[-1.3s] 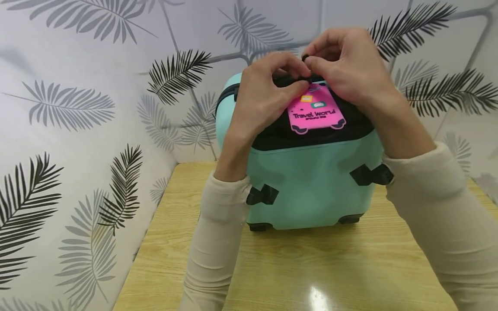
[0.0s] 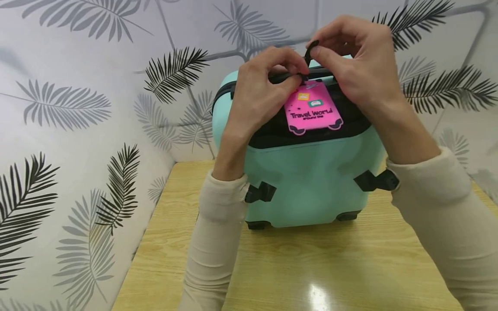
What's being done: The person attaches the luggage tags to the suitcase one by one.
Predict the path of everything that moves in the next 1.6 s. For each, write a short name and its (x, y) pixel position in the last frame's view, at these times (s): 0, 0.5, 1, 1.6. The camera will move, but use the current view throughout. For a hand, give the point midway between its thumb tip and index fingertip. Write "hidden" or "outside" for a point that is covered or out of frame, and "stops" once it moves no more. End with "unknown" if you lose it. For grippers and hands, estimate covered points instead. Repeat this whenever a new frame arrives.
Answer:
left hand: (298, 81) (287, 78) (288, 74) unknown
right hand: (307, 56) (320, 49) (351, 58) unknown

